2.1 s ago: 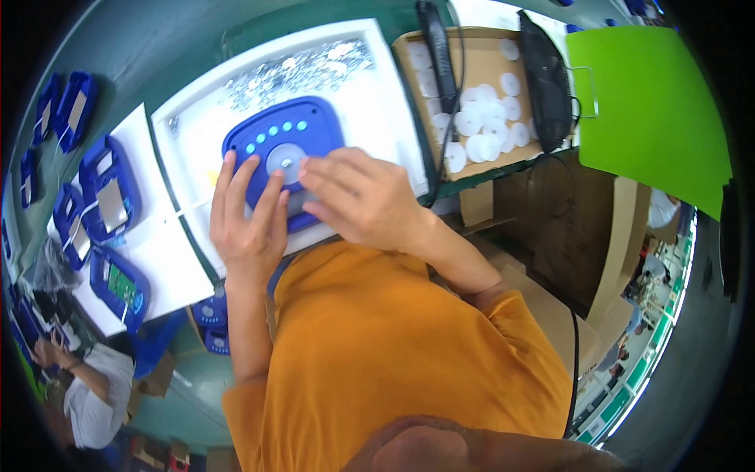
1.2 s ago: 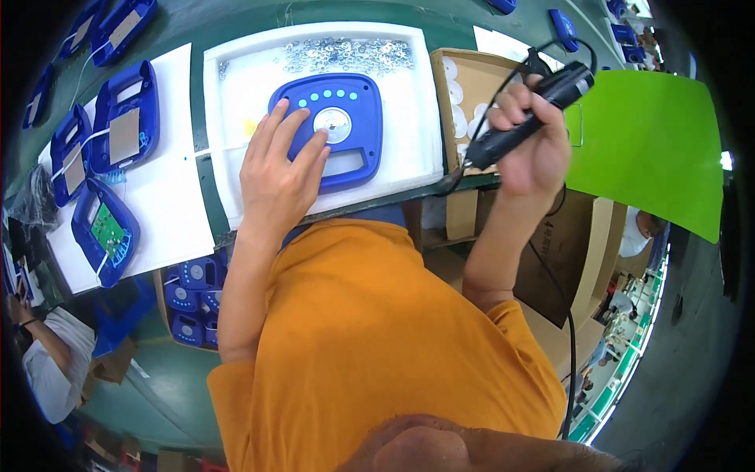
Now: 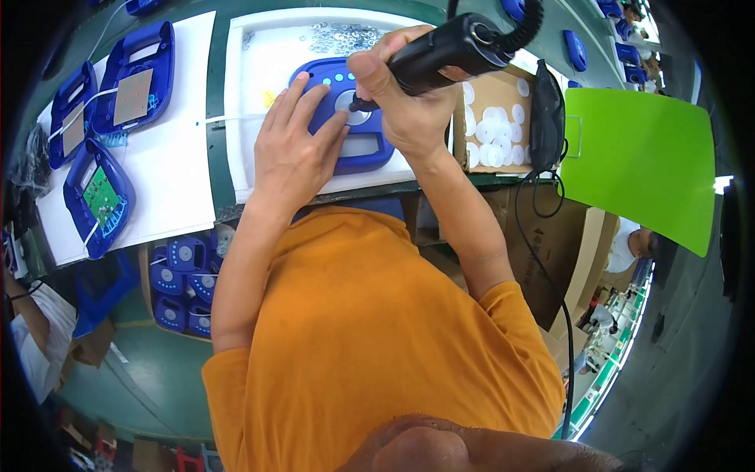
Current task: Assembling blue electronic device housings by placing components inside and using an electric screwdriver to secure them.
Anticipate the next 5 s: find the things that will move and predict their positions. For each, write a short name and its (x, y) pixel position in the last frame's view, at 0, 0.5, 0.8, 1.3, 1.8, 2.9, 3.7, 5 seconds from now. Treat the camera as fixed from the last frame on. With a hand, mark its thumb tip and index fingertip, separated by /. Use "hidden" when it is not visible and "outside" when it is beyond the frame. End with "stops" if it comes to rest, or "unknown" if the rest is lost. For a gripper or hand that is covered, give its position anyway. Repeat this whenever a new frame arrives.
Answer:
black electric screwdriver: (436, 59) (507, 58) (488, 60) (482, 70) stops
blue device housing: (344, 116) (349, 112) (349, 111) outside outside stops
blue device housing: (144, 5) (144, 5) (144, 5) (144, 5) outside (356, 114) stops
white plastic disc: hidden hidden hidden hidden hidden hidden (523, 89) (419, 90)
left hand: (341, 129)/(344, 115) (331, 146)/(333, 132) (328, 175)/(327, 156) (343, 17)/outside (168, 5)/outside (228, 59)/(229, 55) (222, 46)/(225, 42) (244, 58)/(239, 57)
right hand: (350, 68)/(370, 61) (508, 40)/(508, 38) (472, 56)/(497, 56) (415, 89)/(427, 78) (338, 145)/(342, 129) (393, 105)/(401, 105) (526, 97)/(522, 96) (420, 108)/(438, 61)

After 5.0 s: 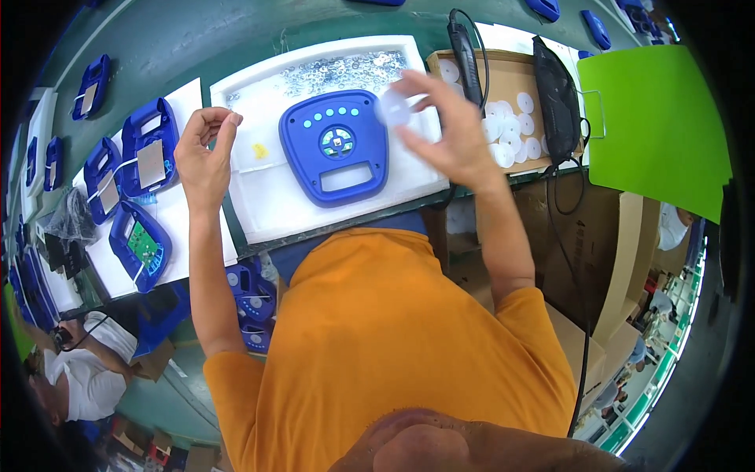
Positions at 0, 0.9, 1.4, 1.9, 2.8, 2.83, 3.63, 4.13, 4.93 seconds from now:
white plastic disc: (393, 110) (337, 142) stops
left hand: (231, 117)/(228, 116) (232, 149)/(231, 139) (223, 157)/(222, 151) (231, 151)/(232, 143) (217, 147)/(217, 142) (217, 147)/(217, 142) (254, 155)/(252, 146) (311, 143)/(312, 135) (323, 158)/(337, 145)
right hand: (402, 126)/(403, 74) (415, 85)/(414, 76) (386, 85)/(388, 80) (395, 81)/(397, 79) (391, 68)/(389, 63) (391, 68)/(388, 63) (346, 133)/(351, 130) (362, 143)/(363, 139) (369, 160)/(371, 155)

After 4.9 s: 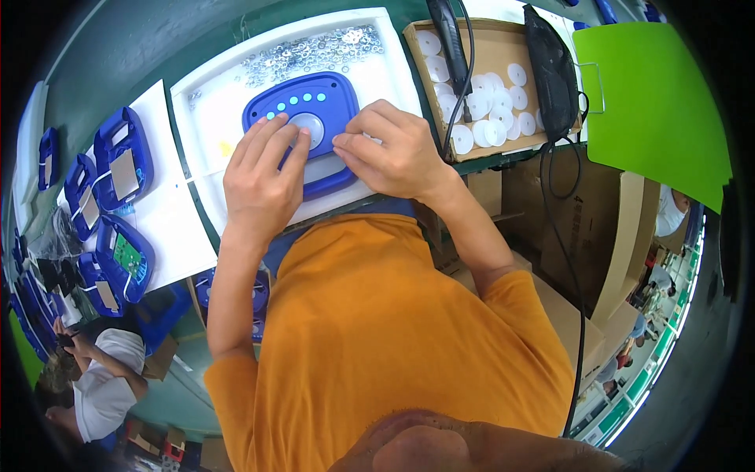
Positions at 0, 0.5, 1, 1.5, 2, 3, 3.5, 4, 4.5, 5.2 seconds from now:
black electric screwdriver: (449, 42) (449, 42) (449, 42) (449, 42) (449, 42) (449, 42) (452, 38) (571, 68) (345, 84) (296, 81)
left hand: (292, 149)/(305, 134) (278, 145)/(292, 128) (300, 164)/(299, 144) (295, 162)/(301, 141) (296, 164)/(300, 144) (298, 161)/(302, 141) (301, 154)/(303, 140) (304, 153)/(305, 139) stops
right hand: (342, 147)/(343, 142) (330, 163)/(325, 148) (325, 176)/(319, 154) (320, 180)/(318, 156) (318, 178)/(318, 155) (320, 175)/(317, 151) (437, 43)/(465, 34) (573, 55)/(576, 27) (286, 94)/(310, 58) (249, 128)/(262, 107)

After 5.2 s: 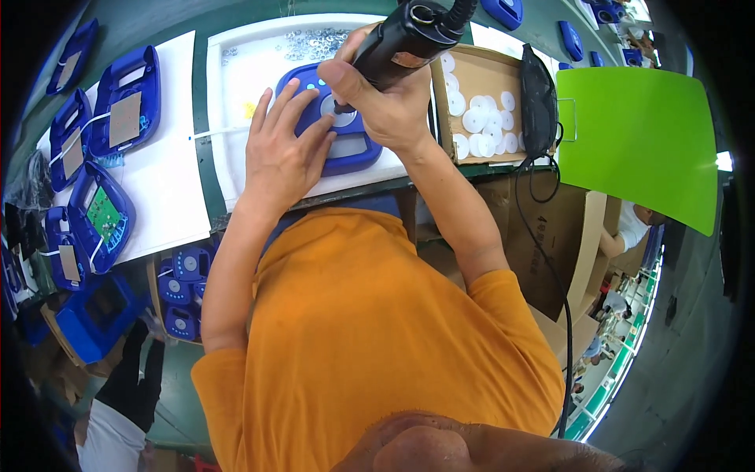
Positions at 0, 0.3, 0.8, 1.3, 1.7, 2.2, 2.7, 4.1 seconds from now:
black electric screwdriver: (395, 50) (393, 49) (498, 52) (472, 60) stops
blue device housing: (333, 118) (334, 119) (330, 113) (335, 104) outside stops
blue device housing: (73, 57) (73, 57) (73, 57) (73, 57) (73, 57) (85, 40) (181, 18) (328, 116)
white plastic disc: (339, 110) (341, 111) (337, 107) (341, 89) outside outside outside hidden
left hand: (327, 132)/(330, 120) (326, 134)/(329, 120) (318, 140)/(320, 124) (326, 166)/(321, 148) outside (85, 70)/(85, 66) (106, 83)/(107, 87) (254, 61)/(255, 55)
right hand: (315, 81)/(331, 66) (314, 93)/(329, 53) (485, 41)/(494, 45) (465, 56)/(480, 53) (362, 104)/(369, 89) (344, 133)/(346, 117) (331, 152)/(334, 122) (463, 80)/(452, 84)

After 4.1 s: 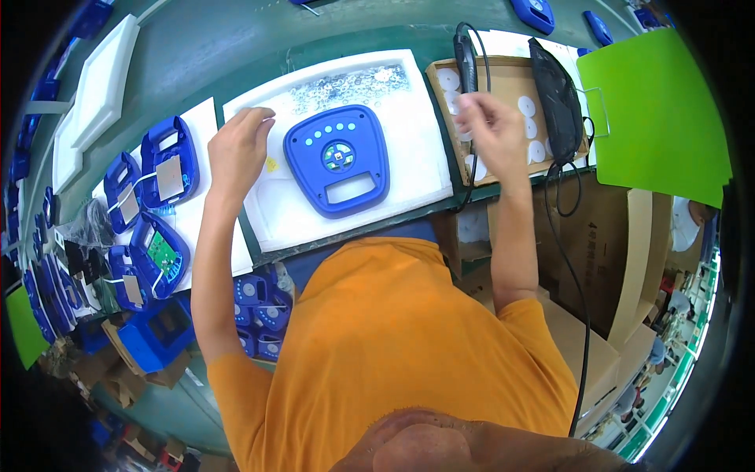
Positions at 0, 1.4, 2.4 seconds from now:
white plastic disc: hidden (508, 130) (340, 155)
left hand: (268, 121)/(268, 115) (241, 180)/(240, 177) (274, 186)/(272, 186)
right hand: (461, 99)/(455, 104) (509, 137)/(513, 134) (336, 112)/(337, 105)

